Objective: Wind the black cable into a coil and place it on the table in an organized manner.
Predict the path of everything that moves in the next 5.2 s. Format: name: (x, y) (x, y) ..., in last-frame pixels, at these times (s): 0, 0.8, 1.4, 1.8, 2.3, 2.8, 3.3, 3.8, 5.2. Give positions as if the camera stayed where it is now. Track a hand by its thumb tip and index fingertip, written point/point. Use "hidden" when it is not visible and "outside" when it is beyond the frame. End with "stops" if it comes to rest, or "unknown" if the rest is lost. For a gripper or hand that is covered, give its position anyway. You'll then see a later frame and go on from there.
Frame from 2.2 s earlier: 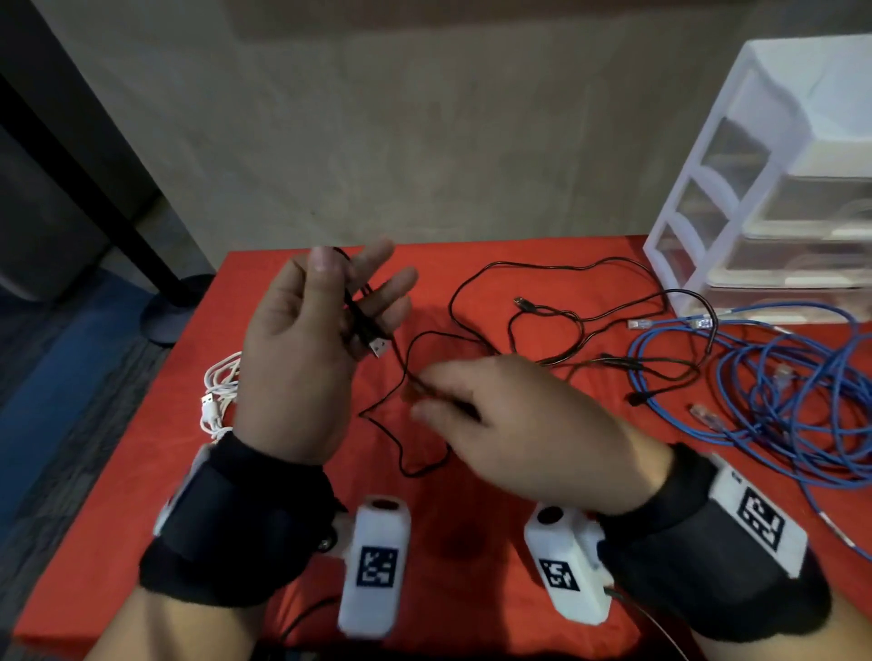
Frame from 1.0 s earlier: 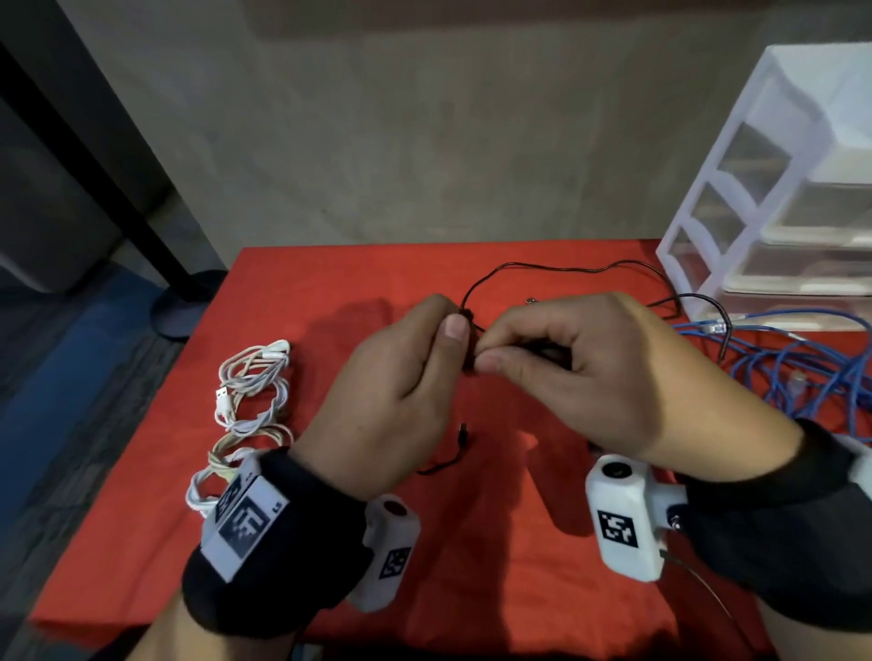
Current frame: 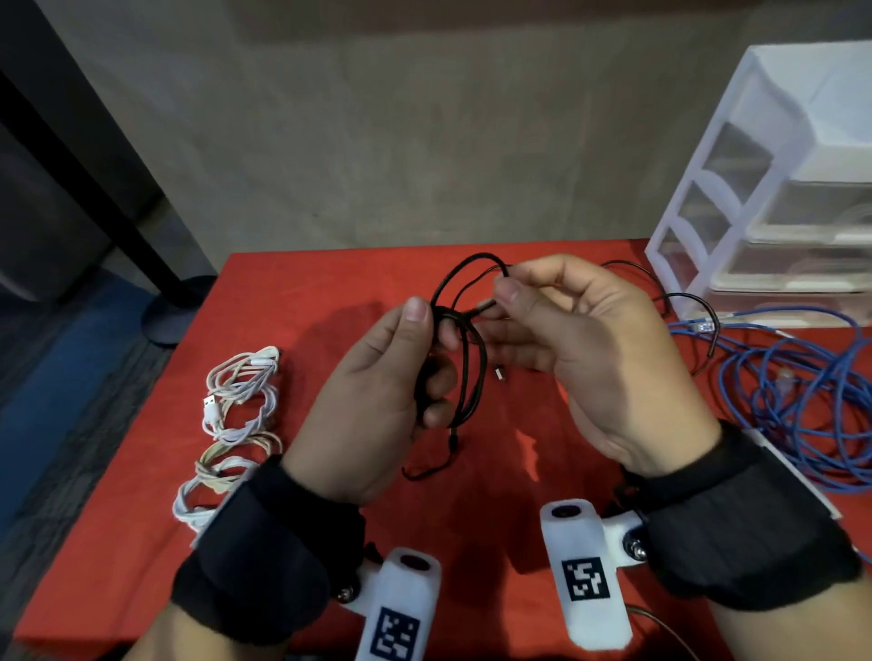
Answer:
black USB cable: (456, 334) (452, 331) (420, 318) (429, 315) (435, 317) (437, 314) (254, 300) (203, 342) (249, 330)
short thin black USB cable: (428, 470) (428, 470) (428, 470) (428, 470) (428, 470) (428, 470) (428, 470) (428, 470) (480, 290)
left hand: (420, 301)/(452, 339) (414, 284)/(446, 329) (370, 275)/(398, 297) (384, 287)/(429, 310) (390, 282)/(433, 306) (443, 317)/(443, 309) (263, 306)/(269, 317) (219, 342)/(230, 346) (362, 333)/(365, 360)
right hand: (503, 290)/(504, 286) (441, 385)/(436, 369) (481, 328)/(474, 324) (445, 338)/(446, 291) (446, 355)/(430, 309) (472, 317)/(473, 301) (283, 299)/(283, 289) (245, 342)/(239, 347) (649, 236)/(644, 247)

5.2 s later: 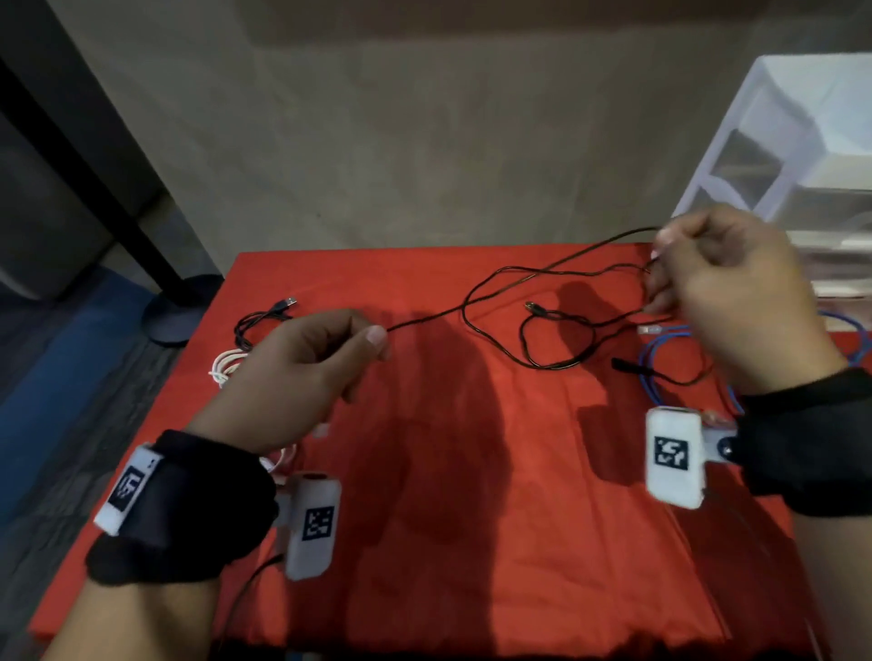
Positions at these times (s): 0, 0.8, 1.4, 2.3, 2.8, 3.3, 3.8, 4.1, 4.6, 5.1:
short thin black USB cable: (511, 286) (456, 338) (473, 332) (481, 352) (503, 353) (492, 344) (470, 317) (433, 349) (486, 327) (451, 328)
left hand: (381, 330)/(383, 357) (442, 341)/(442, 373) (455, 337)/(480, 349) (450, 334)/(461, 335) (464, 330)/(490, 353) (467, 323)/(488, 354) (436, 300)/(457, 315) (405, 295)/(427, 313) (467, 325)/(486, 352) (426, 310)/(445, 331)
right hand: (662, 238)/(658, 249) (495, 329)/(511, 343) (491, 330)/(483, 346) (482, 326)/(487, 334) (502, 310)/(507, 313) (522, 276)/(522, 289) (515, 293)/(512, 312) (451, 406)/(474, 429) (518, 311)/(516, 321) (501, 372)/(499, 373)

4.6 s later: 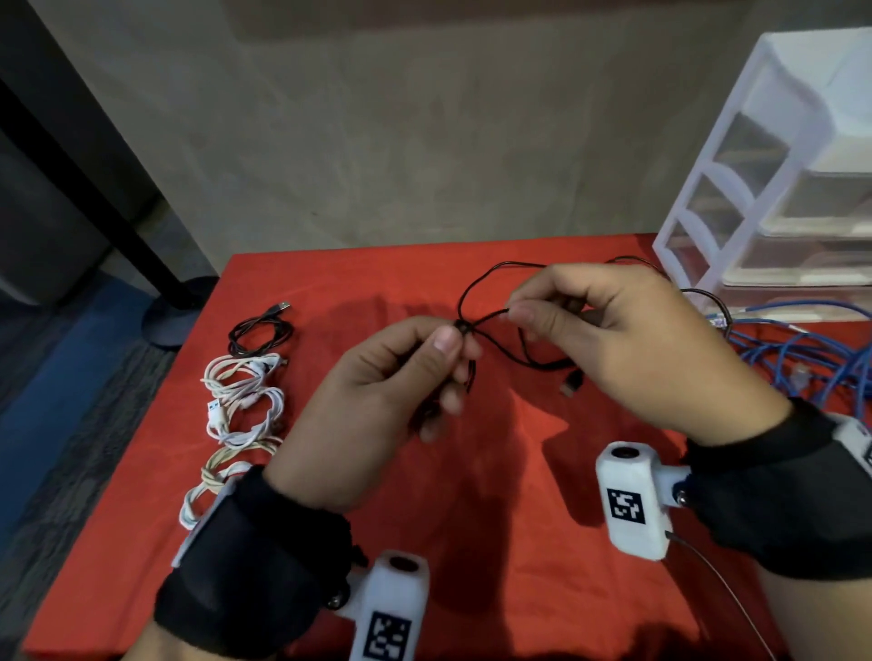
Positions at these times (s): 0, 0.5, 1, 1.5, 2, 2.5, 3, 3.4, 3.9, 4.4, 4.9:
short thin black USB cable: (467, 341) (438, 345) (430, 343) (441, 343) (442, 354) (453, 348) (447, 345) (436, 332) (459, 320) (470, 341) (447, 330)
left hand: (458, 329)/(478, 357) (415, 315)/(436, 336) (411, 319)/(433, 342) (422, 313)/(436, 330) (427, 323)/(441, 341) (440, 328)/(464, 354) (424, 319)/(440, 348) (401, 302)/(423, 331) (428, 322)/(448, 327) (443, 326)/(458, 339) (412, 310)/(439, 327)
right hand: (513, 312)/(511, 323) (495, 377)/(493, 379) (542, 294)/(518, 297) (496, 327)/(482, 294) (486, 327)/(475, 322) (465, 352)/(455, 344) (458, 355)/(462, 311) (506, 329)/(496, 326) (513, 289)/(509, 286) (496, 324)/(493, 319) (457, 372)/(455, 328)

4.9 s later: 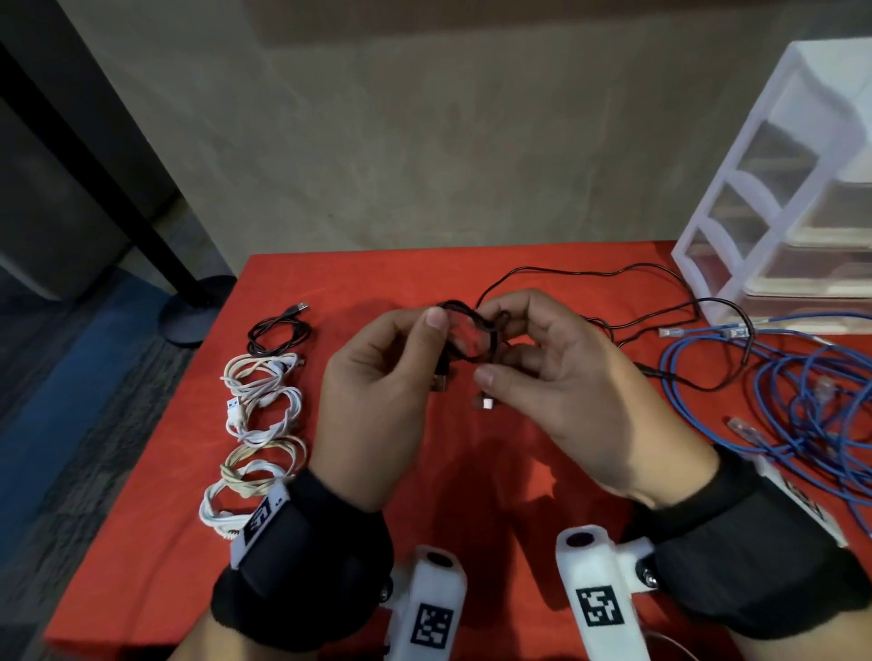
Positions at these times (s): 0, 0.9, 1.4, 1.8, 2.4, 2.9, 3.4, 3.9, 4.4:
short thin black USB cable: (469, 335) (472, 336) (480, 325) (488, 336) (486, 341) (486, 356) (474, 368) (483, 348) (483, 342)
left hand: (435, 314)/(461, 331) (442, 328)/(463, 332) (465, 338)/(471, 317) (469, 352)/(470, 321) (481, 378)/(480, 335) (456, 342)/(472, 347) (445, 339)/(465, 353) (457, 340)/(470, 344) (458, 330)/(466, 344)
right hand: (478, 377)/(477, 333) (492, 347)/(477, 331) (496, 342)/(486, 319) (508, 327)/(503, 334) (510, 319)/(492, 315) (494, 334)/(478, 329) (493, 357)/(481, 328) (487, 361)/(489, 359) (489, 379)/(492, 356)

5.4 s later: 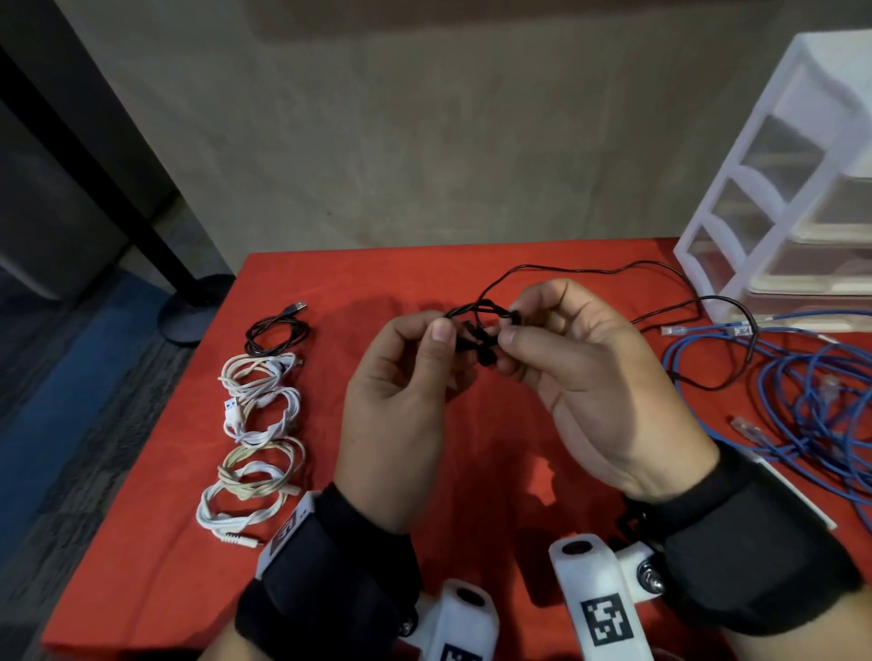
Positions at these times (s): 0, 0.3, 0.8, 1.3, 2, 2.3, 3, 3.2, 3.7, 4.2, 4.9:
short thin black USB cable: (481, 327) (472, 335) (482, 339) (461, 339) (327, 316) (291, 255) (282, 298) stops
long black USB cable: (638, 307) (638, 307) (638, 307) (638, 307) (638, 307) (638, 307) (638, 307) (638, 307) (538, 331) (518, 442) (600, 254)
left hand: (446, 324)/(461, 331) (442, 325)/(461, 329) (478, 336)/(490, 344) (465, 359)/(460, 328) (298, 336)/(296, 288) (201, 327)/(205, 315) (338, 354)/(336, 358) (402, 371)/(396, 367) (469, 367)/(474, 357) (450, 415)/(455, 413) (404, 371)/(385, 393)
right hand: (499, 339)/(516, 313) (494, 350)/(487, 319) (496, 332)/(498, 319) (480, 339)/(477, 328) (322, 293)/(309, 310) (286, 250)/(282, 253) (327, 267)/(328, 269) (485, 310)/(508, 314) (534, 386)/(537, 381) (542, 363)/(545, 353) (734, 43)/(740, 52)

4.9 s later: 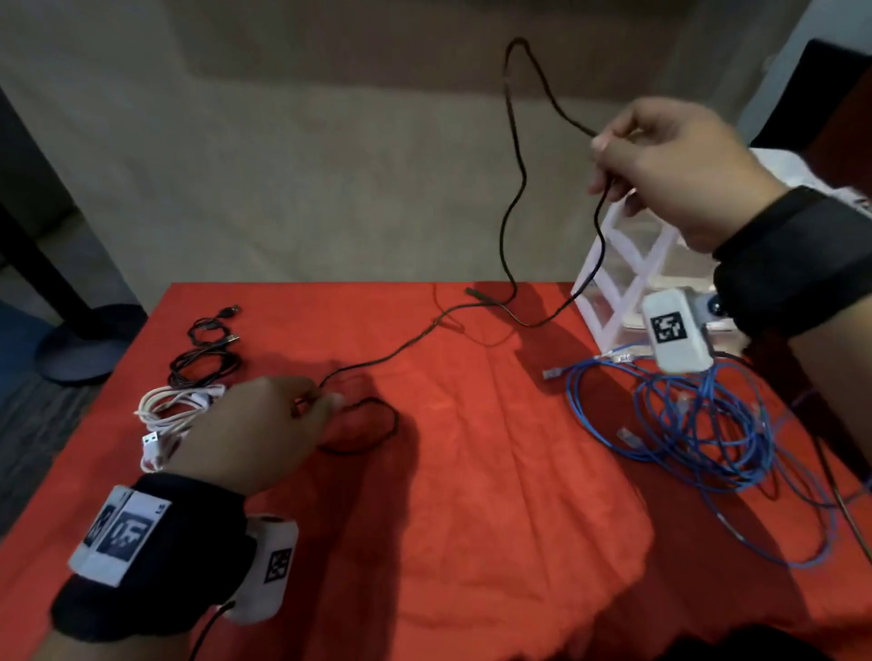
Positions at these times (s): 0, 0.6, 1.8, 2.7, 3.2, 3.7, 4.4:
long black USB cable: (507, 293) (443, 383) (429, 398) (448, 432) (425, 368) (450, 370) (455, 365)
left hand: (342, 396)/(321, 419) (368, 318)/(422, 361) (382, 519)/(357, 481) (412, 337)/(429, 384) (307, 285)/(326, 309) (427, 369)/(468, 379) (439, 367)/(425, 390)
right hand: (595, 147)/(599, 153) (446, 305)/(440, 297) (535, 359)/(543, 348) (446, 349)/(434, 361) (434, 420)/(437, 443) (463, 338)/(483, 339) (447, 330)/(450, 353)

